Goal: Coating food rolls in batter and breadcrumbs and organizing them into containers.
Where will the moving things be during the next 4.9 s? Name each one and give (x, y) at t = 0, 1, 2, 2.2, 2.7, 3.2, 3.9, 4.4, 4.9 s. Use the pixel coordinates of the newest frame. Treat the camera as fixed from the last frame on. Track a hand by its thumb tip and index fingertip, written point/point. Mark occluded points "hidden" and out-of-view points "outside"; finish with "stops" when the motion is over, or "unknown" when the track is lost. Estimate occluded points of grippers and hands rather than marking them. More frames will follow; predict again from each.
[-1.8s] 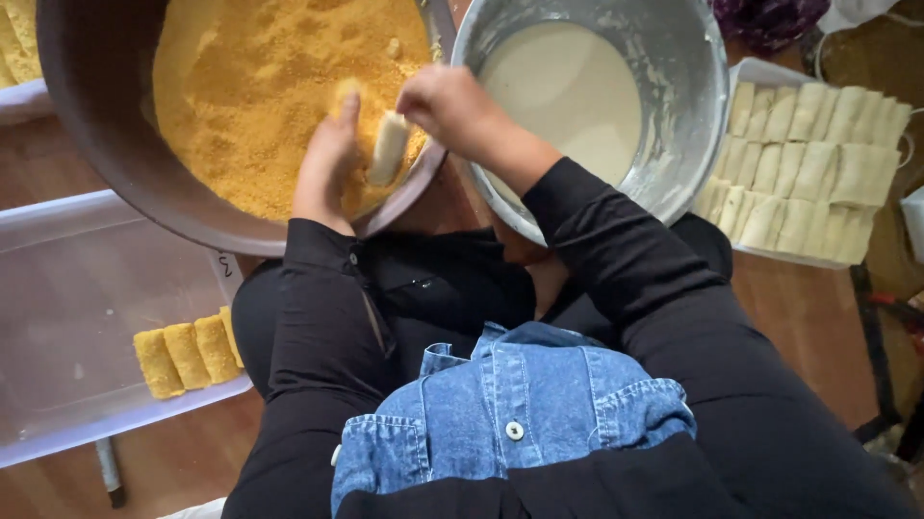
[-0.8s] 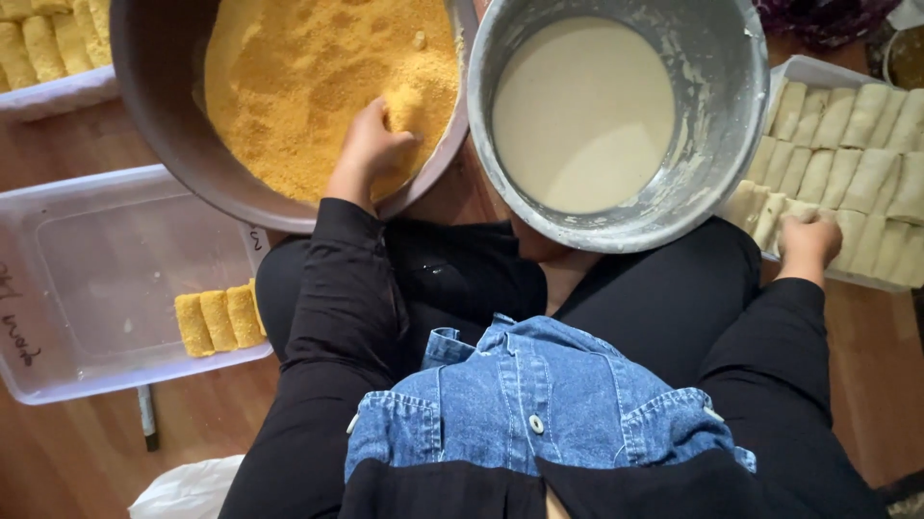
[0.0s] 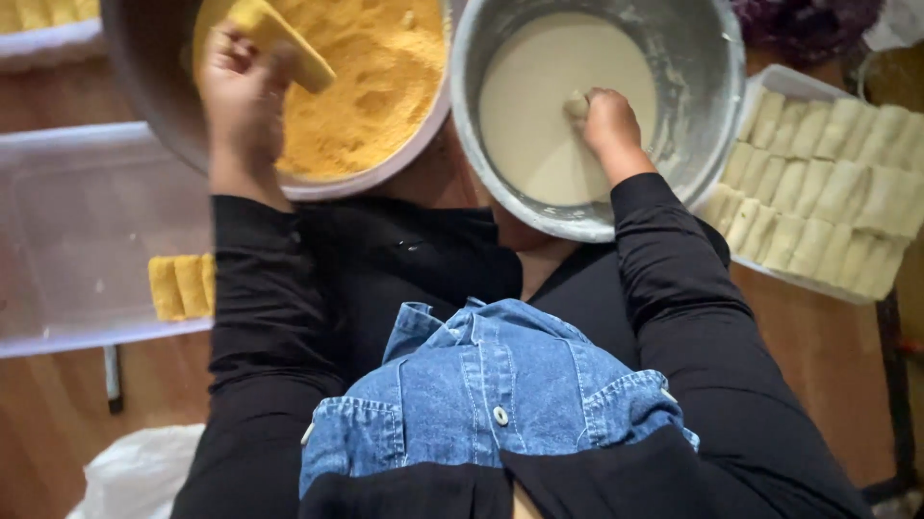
food roll: (284, 43) hidden (152, 284) stops
food roll: (577, 110) hidden (411, 80) (406, 95) (427, 71) (415, 89) (402, 83) (250, 64) (98, 282)
food roll: hidden hidden hidden hidden (742, 202) (748, 203) (588, 112) (594, 113) (629, 97)
left hand: (282, 53)/(255, 23) (109, 247)/(76, 231) (420, 106)/(411, 79) (389, 66)/(366, 71) (429, 100)/(418, 81) (423, 109)/(416, 79) (409, 95)/(396, 64) (245, 65)/(232, 39) (105, 291)/(89, 276)

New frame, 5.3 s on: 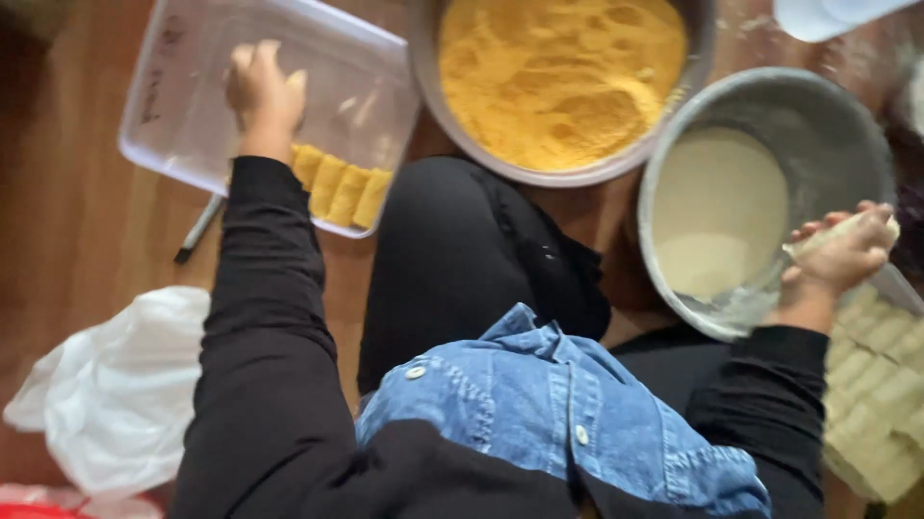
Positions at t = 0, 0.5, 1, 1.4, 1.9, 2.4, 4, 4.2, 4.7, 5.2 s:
food roll: (837, 235) (785, 195) (598, 137) (613, 135) (613, 130) (633, 142) (240, 70) (224, 127) (235, 149) (235, 149)
food roll: hidden hidden hidden hidden (811, 401) (834, 404) hidden (783, 257) (609, 142) (631, 146)
left hand: (297, 76)/(276, 49) (595, 147)/(595, 122) (605, 103)/(590, 121) (626, 105)/(613, 96) (633, 109)/(607, 98) (629, 162)/(632, 145) (253, 90)/(233, 61) (222, 136)/(211, 122) (523, 51)/(512, 31) (623, 162)/(620, 140)
right hand: (890, 214)/(868, 208) (775, 204)/(823, 170) (681, 118)/(681, 110) (907, 373)/(922, 369) (838, 396)/(831, 413) (839, 394)/(846, 412) (807, 223)/(805, 238) (773, 245)/(790, 232) (639, 137)/(643, 128) (862, 390)/(870, 393)

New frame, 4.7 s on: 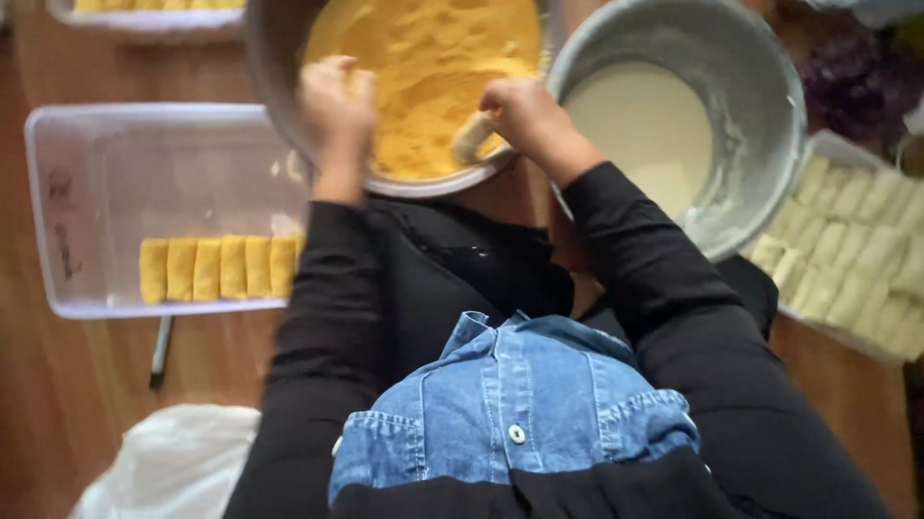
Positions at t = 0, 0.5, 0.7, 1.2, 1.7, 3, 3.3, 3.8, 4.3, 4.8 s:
food roll: (472, 136) (507, 123) (499, 92) (486, 119) (471, 129) (133, 184) (140, 269) (133, 265) stops
food roll: hidden (825, 285) (807, 297) (877, 280) (667, 179) (688, 170) (506, 150) (475, 120) (455, 109) (463, 109)
food roll: hidden hidden hidden hidden hidden hidden hidden hidden (779, 260) (840, 238)
left hand: (363, 82)/(344, 67) (506, 142)/(496, 121) (500, 108)/(484, 93) (486, 98)/(463, 73) (490, 139)/(461, 122) (151, 207)/(109, 179) (146, 261)/(135, 264) (389, 65)/(361, 56) (476, 138)/(459, 111) (433, 72)/(458, 79)
right hand: (499, 118)/(498, 108) (848, 259)/(858, 258) (809, 285)/(808, 294) (890, 273)/(913, 268) (673, 195)/(681, 177) (665, 199)/(658, 150) (511, 160)/(507, 136) (821, 139)/(829, 135) (774, 268)/(786, 268) (857, 236)/(847, 236)

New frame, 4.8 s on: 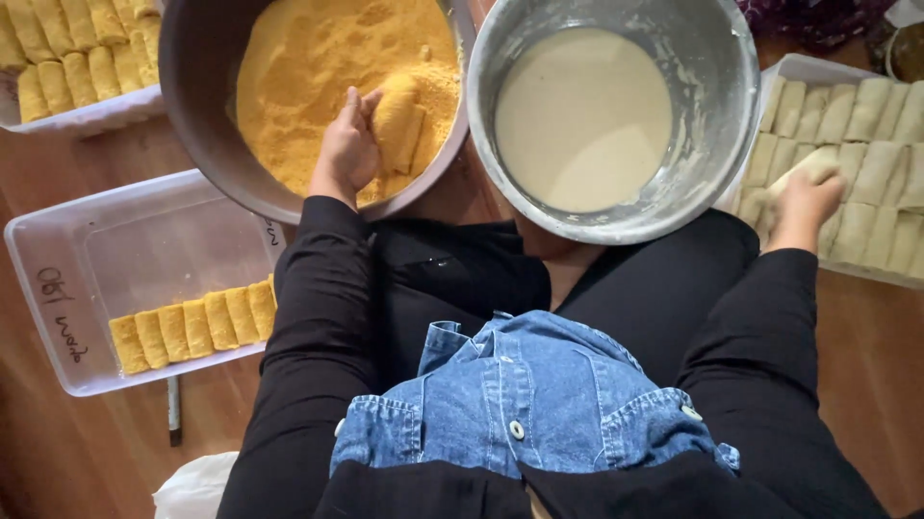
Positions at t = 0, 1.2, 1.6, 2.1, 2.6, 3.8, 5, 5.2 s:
food roll: (394, 121) (380, 130) (371, 122) (320, 124) (1, 321) (82, 322) stops
food roll: (803, 173) (514, 126) (515, 128) (518, 182) (585, 175) (532, 74) (400, 95) (407, 116)
left hand: (350, 93)/(381, 93) (389, 144)/(384, 118) (383, 130)/(375, 105) (326, 126)/(291, 105) (33, 319)/outside (419, 120)/(394, 100) (376, 83)/(400, 84) (415, 135)/(395, 117)
right hand: (818, 168)/(809, 170) (527, 130)/(521, 122) (529, 144)/(520, 129) (527, 195)/(519, 185) (578, 153)/(570, 158) (537, 97)/(525, 46) (840, 233)/(869, 236) (854, 226)/(869, 224)

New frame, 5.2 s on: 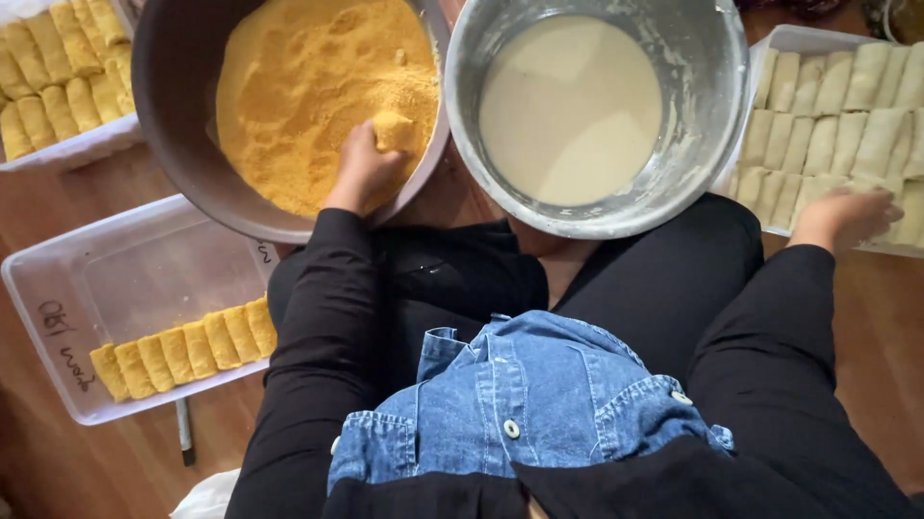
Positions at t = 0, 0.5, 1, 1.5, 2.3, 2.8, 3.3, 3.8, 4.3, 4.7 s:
food roll: (391, 136) (381, 145) (389, 141) (298, 131) (227, 244) (234, 254) (240, 263) (246, 273) stops
food roll: (863, 190) (605, 98) (614, 95) (604, 96) (381, 141) (363, 149) (350, 148) (336, 147) (342, 146) (355, 135)
food roll: hidden hidden hidden hidden hidden hidden (858, 212) (712, 96) (562, 126) (578, 122)
left hand: (402, 154)/(380, 137) (336, 115)/(354, 108) (394, 158)/(384, 133) (302, 130)/(290, 110) (232, 253)/(218, 247) (305, 128)/(314, 149) (336, 127)/(322, 140) (267, 138)/(299, 117) (362, 154)/(340, 143) (363, 148)/(351, 118)
right hand: (858, 196)/(873, 193) (618, 113)/(618, 100) (595, 81)/(594, 75) (555, 83)/(562, 69) (366, 150)/(348, 131) (659, 74)/(663, 64) (848, 216)/(866, 217) (713, 107)/(721, 81) (564, 131)/(569, 115) (579, 87)/(574, 89)

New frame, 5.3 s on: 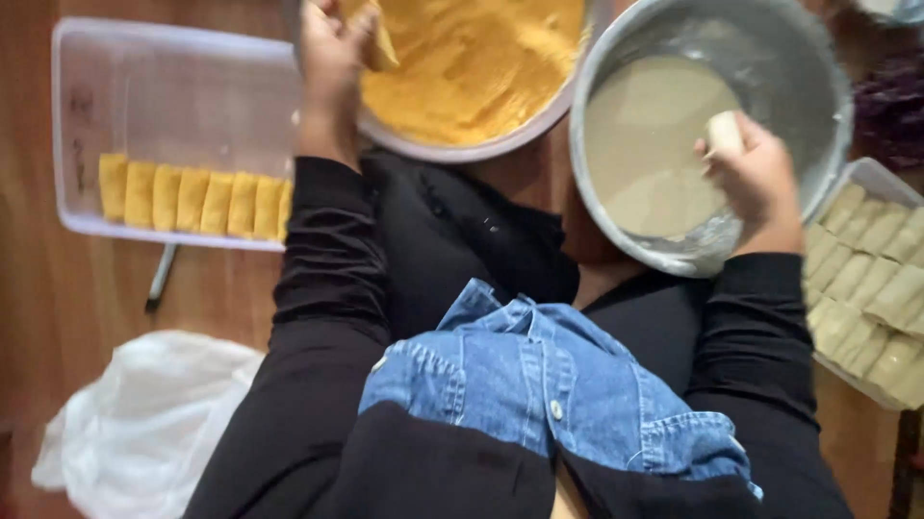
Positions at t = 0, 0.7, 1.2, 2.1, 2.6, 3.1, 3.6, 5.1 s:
food roll: (375, 37) (278, 103) (296, 120) (328, 151) (328, 151) (328, 151) hidden hidden
food roll: (725, 138) (495, 94) (551, 114) (539, 78) (514, 110) (508, 104) (327, 33) (298, 163)
food roll: hidden hidden hidden (880, 224) (679, 193) (738, 180) (753, 133) (486, 93)
left hand: (373, 29)/(344, 4) (288, 99)/(271, 86) (532, 126)/(528, 117) (535, 82)/(530, 69) (519, 124)/(502, 108) (510, 122)/(494, 74) (333, 32)/outside outside
right hand: (706, 164)/(714, 128) (671, 70)/(667, 60) outside (895, 230)/(920, 218) (690, 192)/(705, 181) (745, 166)/(761, 151) (723, 148)/(742, 110) (782, 194)/(785, 187)

